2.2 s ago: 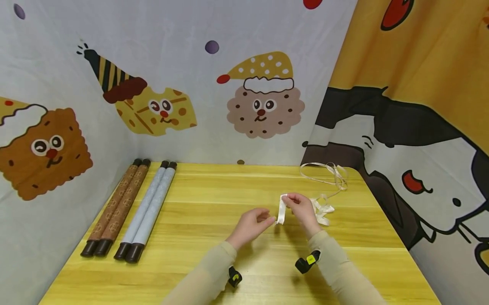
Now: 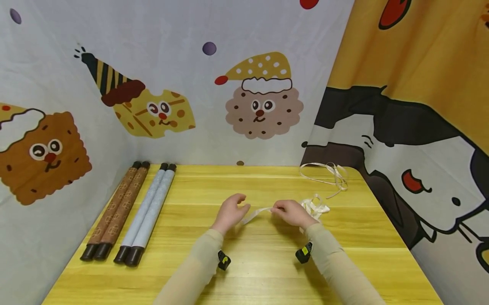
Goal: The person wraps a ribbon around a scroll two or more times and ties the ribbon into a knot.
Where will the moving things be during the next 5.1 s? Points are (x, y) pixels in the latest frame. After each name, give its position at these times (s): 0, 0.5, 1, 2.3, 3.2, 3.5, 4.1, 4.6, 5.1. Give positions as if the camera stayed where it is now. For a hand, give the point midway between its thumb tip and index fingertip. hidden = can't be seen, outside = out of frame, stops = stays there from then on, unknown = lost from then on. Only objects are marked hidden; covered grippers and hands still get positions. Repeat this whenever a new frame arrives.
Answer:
wide cream satin ribbon: (313, 208) (311, 209) (310, 207) (277, 205) (277, 204) (277, 199) (273, 206) stops
left hand: (249, 202) (260, 213) (245, 211) (210, 203) (195, 203) (188, 199) (186, 197) (184, 205) (177, 202)
right hand: (274, 213) (268, 213) (276, 215) (316, 210) (320, 210) (334, 203) (348, 202) (341, 210) (338, 213)

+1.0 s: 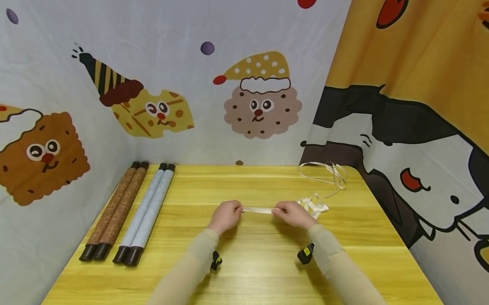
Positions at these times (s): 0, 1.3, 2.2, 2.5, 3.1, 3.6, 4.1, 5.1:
wide cream satin ribbon: (309, 207) (276, 205) (276, 203) (276, 198) (272, 205) stops
left hand: (244, 211) (209, 202) (194, 203) (187, 199) (185, 197) (183, 205) (176, 202) (156, 205)
right hand: (275, 214) (314, 209) (319, 209) (333, 202) (346, 201) (340, 209) (337, 212) (320, 204)

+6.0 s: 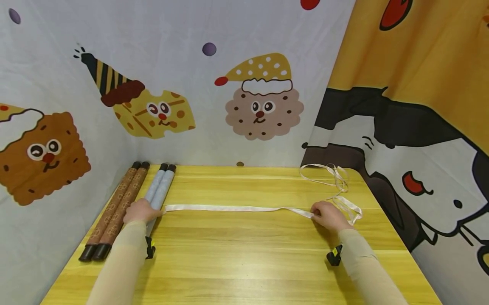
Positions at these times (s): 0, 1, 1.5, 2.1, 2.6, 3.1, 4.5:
light blue scroll with dark end caps: (148, 211) (178, 202) (213, 204) (231, 210) stops
left hand: (154, 212) (182, 203) (218, 204) (236, 209) (238, 209) (204, 200) (180, 205)

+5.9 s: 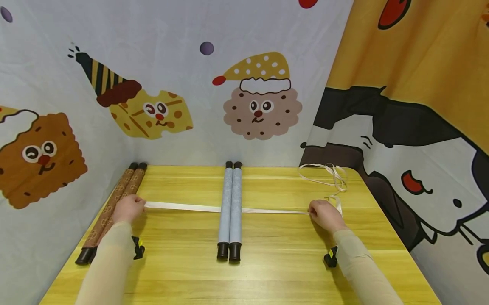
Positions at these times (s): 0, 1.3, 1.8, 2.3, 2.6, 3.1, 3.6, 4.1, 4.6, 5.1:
wide cream satin ribbon: (260, 211) (256, 211) (257, 211) (257, 211) (256, 212) (253, 211) (247, 210) stops
left hand: (142, 205) (185, 203) (191, 214) (190, 211) (189, 207) (179, 203) (160, 198) (154, 196) stops
right hand: (313, 214) (312, 214) (312, 215) (309, 216) (311, 216) (312, 215) (315, 215) (319, 214) (329, 203) (348, 191)

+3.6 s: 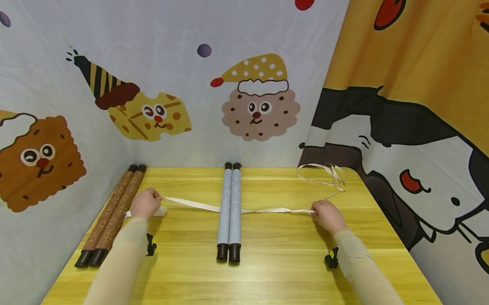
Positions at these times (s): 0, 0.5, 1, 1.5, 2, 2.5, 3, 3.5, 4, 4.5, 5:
left hand: (160, 200) (153, 198) (152, 200) (153, 201) (152, 194) (181, 209) (179, 210) (182, 208) (179, 205) (187, 191) (196, 178)
right hand: (314, 215) (318, 214) (328, 203) (346, 191) (339, 189) (298, 209) (282, 211) (279, 210) (281, 213) (279, 200) (274, 188)

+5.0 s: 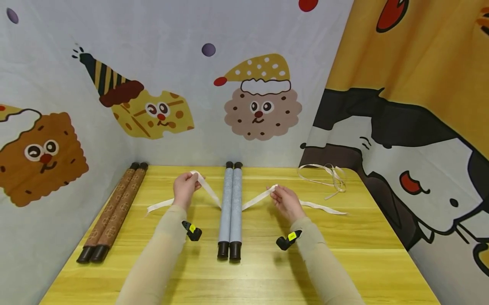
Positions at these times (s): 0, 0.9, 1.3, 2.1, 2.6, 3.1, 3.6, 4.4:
wide cream satin ribbon: (247, 206) (245, 201) (236, 175) (236, 171) (236, 175) stops
left hand: (197, 176) (219, 169) (235, 172) (242, 176) (241, 174) (239, 174) (237, 174) (228, 181)
right hand: (275, 187) (266, 162) (247, 155) (238, 154) (243, 164) (239, 173) stops

